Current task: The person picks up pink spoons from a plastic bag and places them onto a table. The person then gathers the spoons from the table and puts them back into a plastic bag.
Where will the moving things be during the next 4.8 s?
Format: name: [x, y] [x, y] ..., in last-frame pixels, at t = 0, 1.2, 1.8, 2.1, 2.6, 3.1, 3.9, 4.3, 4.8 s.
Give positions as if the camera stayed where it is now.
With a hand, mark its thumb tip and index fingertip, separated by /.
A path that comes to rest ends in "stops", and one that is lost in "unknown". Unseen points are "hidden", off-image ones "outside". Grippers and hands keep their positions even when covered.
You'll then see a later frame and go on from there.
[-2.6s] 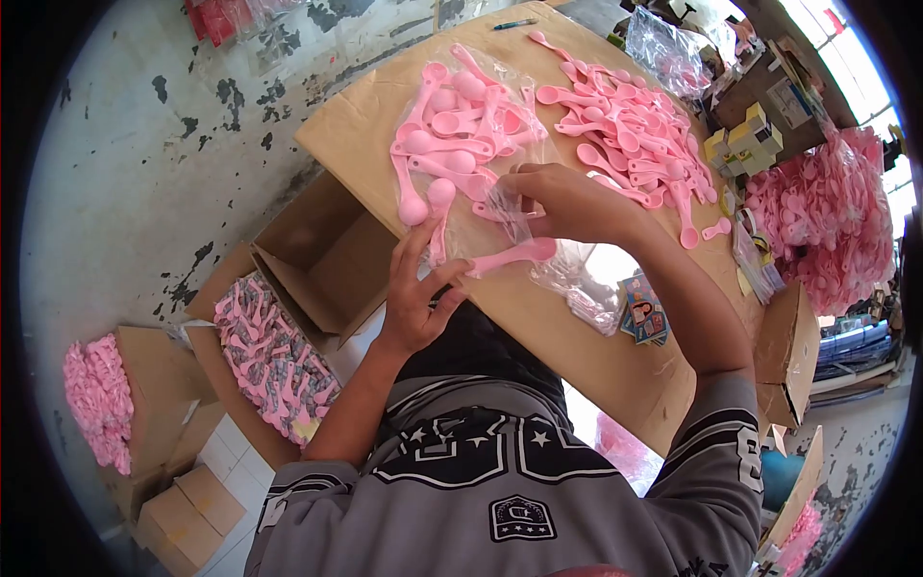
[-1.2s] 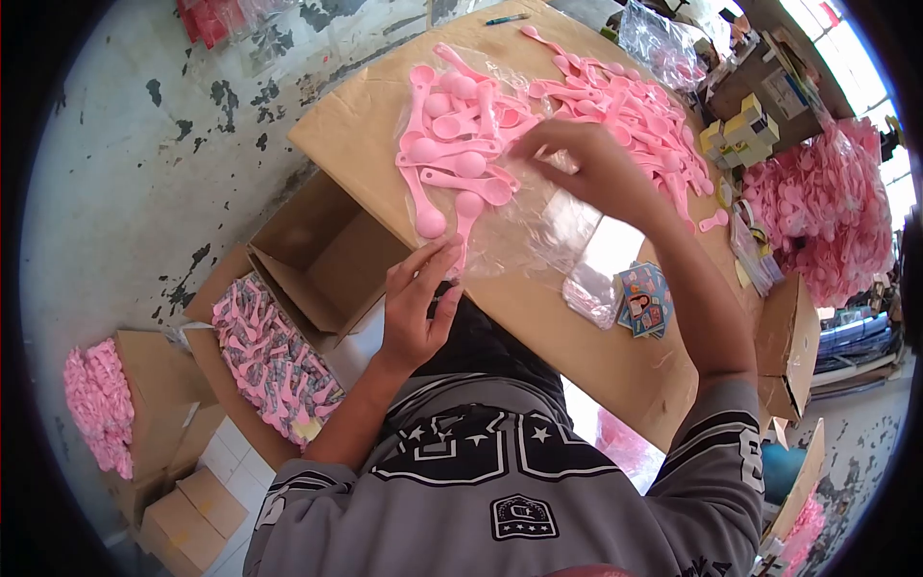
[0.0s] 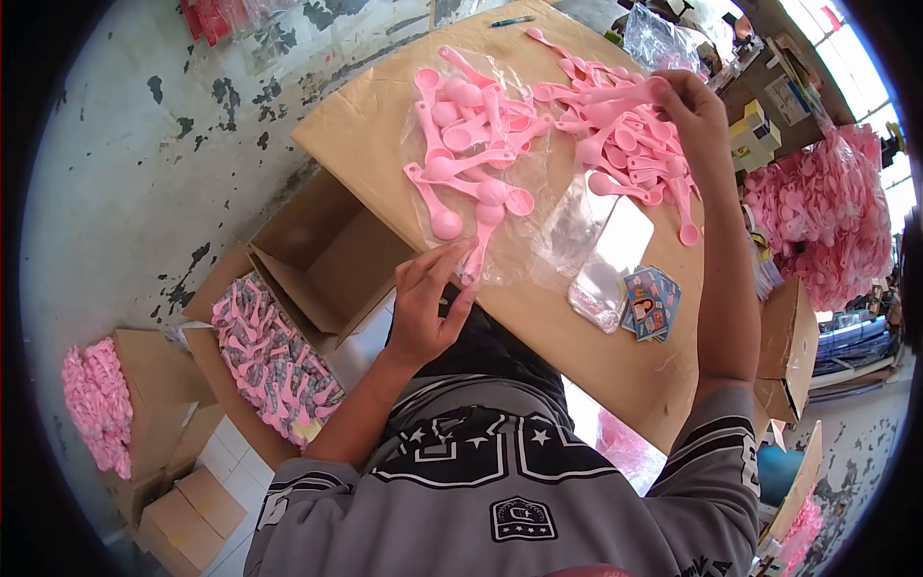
large clear plastic bag: [487, 180] [487, 184] [486, 175] [494, 178] [506, 182] [507, 174] [506, 178] [504, 175] [490, 179]
pink plastic spoon: [483, 234] [512, 240] [511, 240] stops
bunch of pink spoons: hidden hidden [508, 149] [551, 116] hidden hidden hidden hidden hidden
left hand: [472, 292]/[464, 248] [478, 292]/[477, 257] [478, 294]/[477, 258] [478, 293]/[477, 257] [479, 292]/[480, 255] [477, 291]/[479, 256] [478, 292]/[480, 256] [468, 290]/[469, 256] [436, 250]/[429, 224]
right hand: [657, 88]/[656, 75] [613, 134]/[599, 103] [515, 176]/[520, 149] [557, 133]/[564, 118] [568, 134]/[572, 99] [602, 123]/[595, 105] [594, 186]/[582, 176] [581, 201]/[576, 192] [536, 235]/[503, 193]

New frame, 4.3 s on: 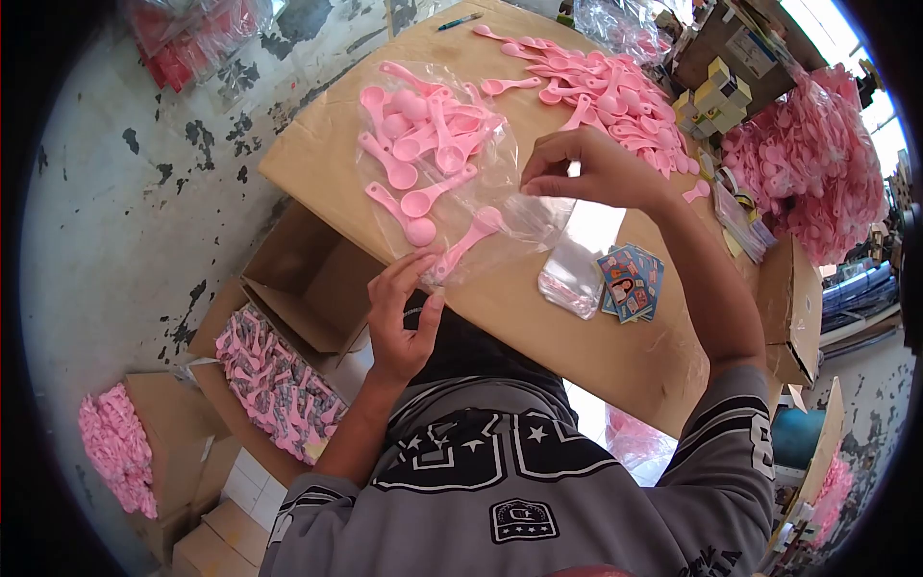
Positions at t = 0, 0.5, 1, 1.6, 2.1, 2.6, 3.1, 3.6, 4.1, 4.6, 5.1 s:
pink plastic spoon: [472, 238] [468, 234] [458, 220] [550, 92] hidden hidden hidden hidden hidden hidden hidden
bunch of pink spoons: hidden hidden hidden hidden [459, 144] [461, 134] [570, 51] hidden hidden hidden hidden
left hand: [434, 294]/[429, 261] [397, 259]/[387, 235] [397, 249]/[387, 223] [406, 244]/[400, 219] [404, 243]/[399, 211] stops
right hand: [532, 189]/[527, 181] [496, 231]/[457, 194] [489, 222]/[454, 201] [535, 66]/[530, 60] [488, 169]/[471, 158] [490, 154]/[467, 139] [569, 51]/[571, 38] [463, 158]/[456, 138] [487, 138]/[479, 129] [572, 67]/[571, 37] [473, 147]/[452, 125]

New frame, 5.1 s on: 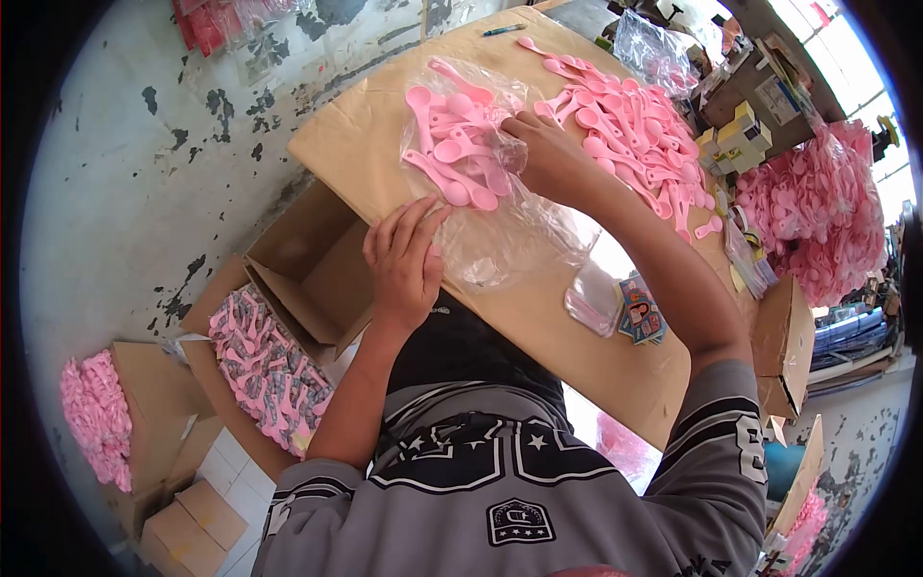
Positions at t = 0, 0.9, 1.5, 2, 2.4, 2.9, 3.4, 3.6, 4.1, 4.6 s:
bunch of pink spoons: [495, 133] [614, 100] hidden hidden hidden hidden hidden hidden hidden hidden
bunch of pink spoons: hidden hidden [501, 136] [513, 133] [591, 119] hidden hidden hidden hidden hidden
bunch of pink spoons: hidden hidden hidden hidden hidden [521, 160] [518, 161] [517, 171] [511, 161] [609, 94]
right hand: [515, 158]/[496, 134] [623, 108]/[622, 101] [512, 155]/[503, 123] [539, 144]/[534, 135] [628, 123]/[628, 130] [532, 161]/[519, 136] [528, 174]/[513, 159] [525, 185]/[513, 165] [535, 196]/[532, 188] [612, 109]/[606, 97]

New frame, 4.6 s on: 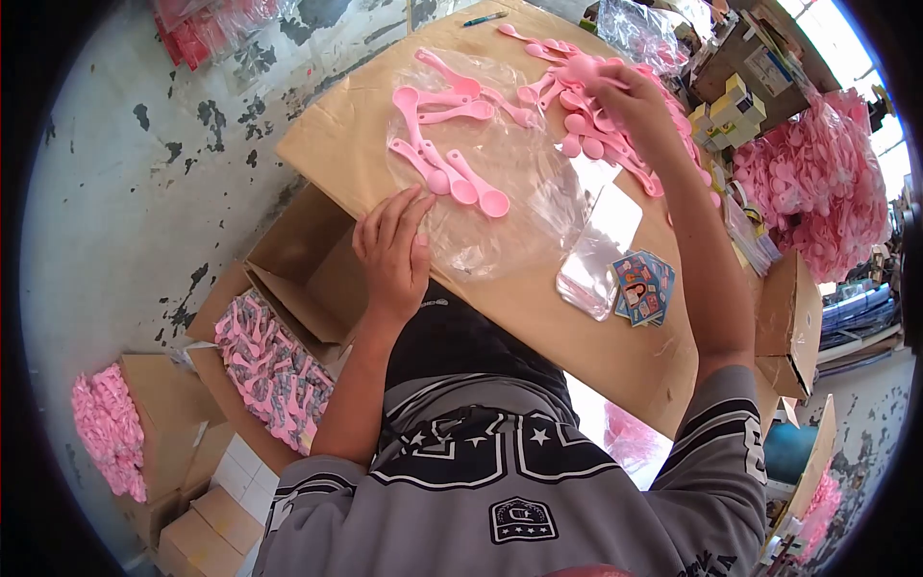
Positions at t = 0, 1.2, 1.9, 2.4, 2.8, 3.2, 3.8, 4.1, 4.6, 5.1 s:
pink plastic spoon: [423, 169] [423, 169] [421, 171] [453, 162] [503, 121] hidden hidden hidden hidden hidden
bunch of pink spoons: [470, 185] [577, 94] hidden hidden hidden hidden hidden hidden hidden hidden
bunch of pink spoons: hidden [405, 116] [405, 116] [405, 116] [405, 116] [405, 116] [415, 128] [408, 147] [551, 76] hidden
right hand: [592, 86]/[587, 75] [588, 105]/[581, 90] [440, 177]/[419, 148] [469, 169]/[457, 144] [515, 133]/[513, 128] [553, 108]/[544, 95] [439, 129]/[427, 97] [462, 146]/[456, 124] [586, 75]/[577, 56] [455, 111]/[454, 97]

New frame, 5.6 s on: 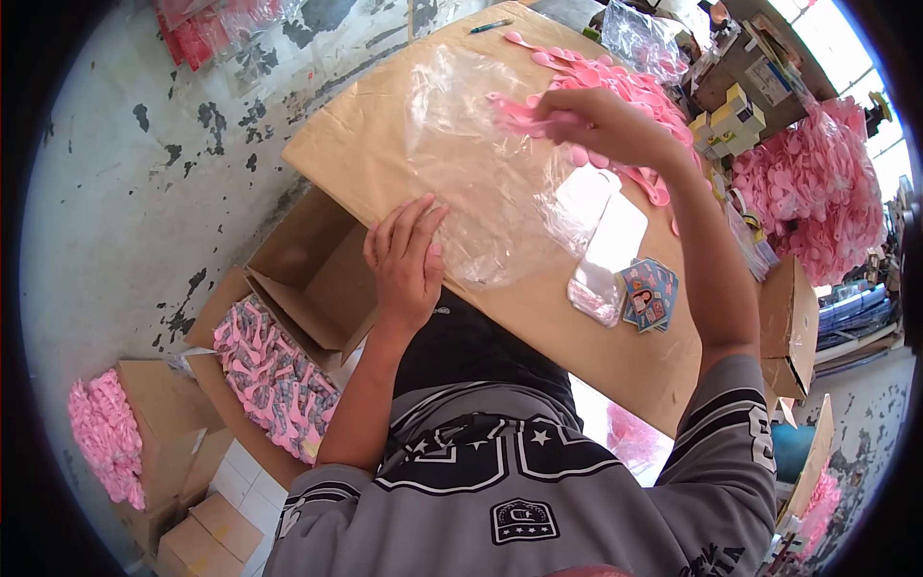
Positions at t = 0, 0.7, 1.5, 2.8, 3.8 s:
large clear plastic bag: [483, 170] [487, 185] [497, 357] [376, 304] hidden
left hand: [435, 245]/[442, 209] [445, 245]/[442, 220] [344, 452]/[237, 335] [374, 302]/[355, 294] [400, 324]/[402, 318]
right hand: [551, 130]/[546, 125] [529, 197]/[517, 161] [529, 339]/[537, 294] [446, 357]/[443, 337] [729, 315]/[728, 294]

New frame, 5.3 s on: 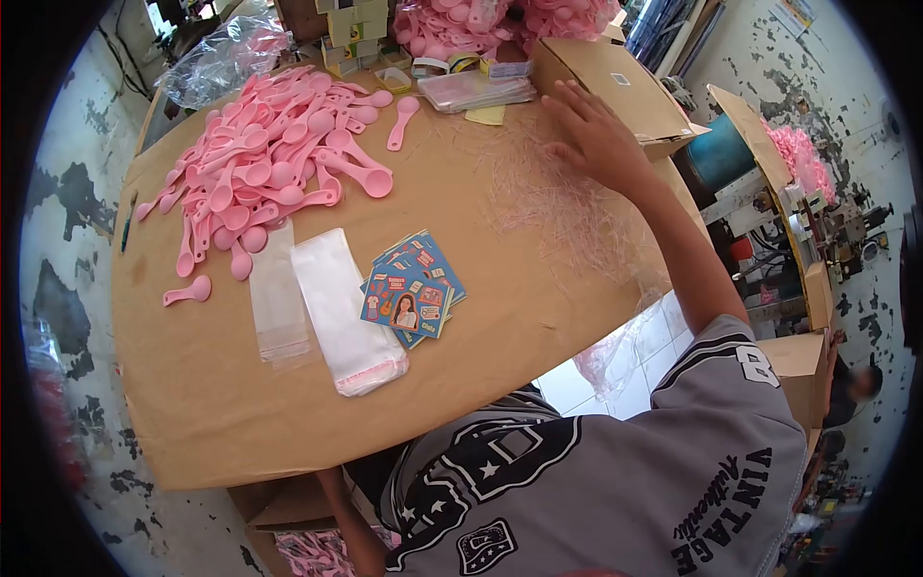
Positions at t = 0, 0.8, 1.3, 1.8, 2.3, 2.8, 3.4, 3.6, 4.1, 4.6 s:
left hand: [325, 441]/[319, 434] [323, 425]/[317, 418] [325, 420]/[319, 413] [325, 418]/[319, 411] [326, 416]/[320, 408] [326, 415]/[320, 407] [326, 419]/[321, 410] [326, 422]/[320, 412] [346, 446]/[336, 434] [461, 505]/[467, 465]
right hand: [547, 141]/[549, 98] [618, 137]/[627, 110] [639, 162]/[640, 154] [595, 184]/[590, 152] [621, 190]/[590, 158] [587, 153]/[564, 114] [566, 139]/[559, 116] [564, 128]/[564, 124] [557, 145]/[559, 134] [517, 201]/[522, 174]

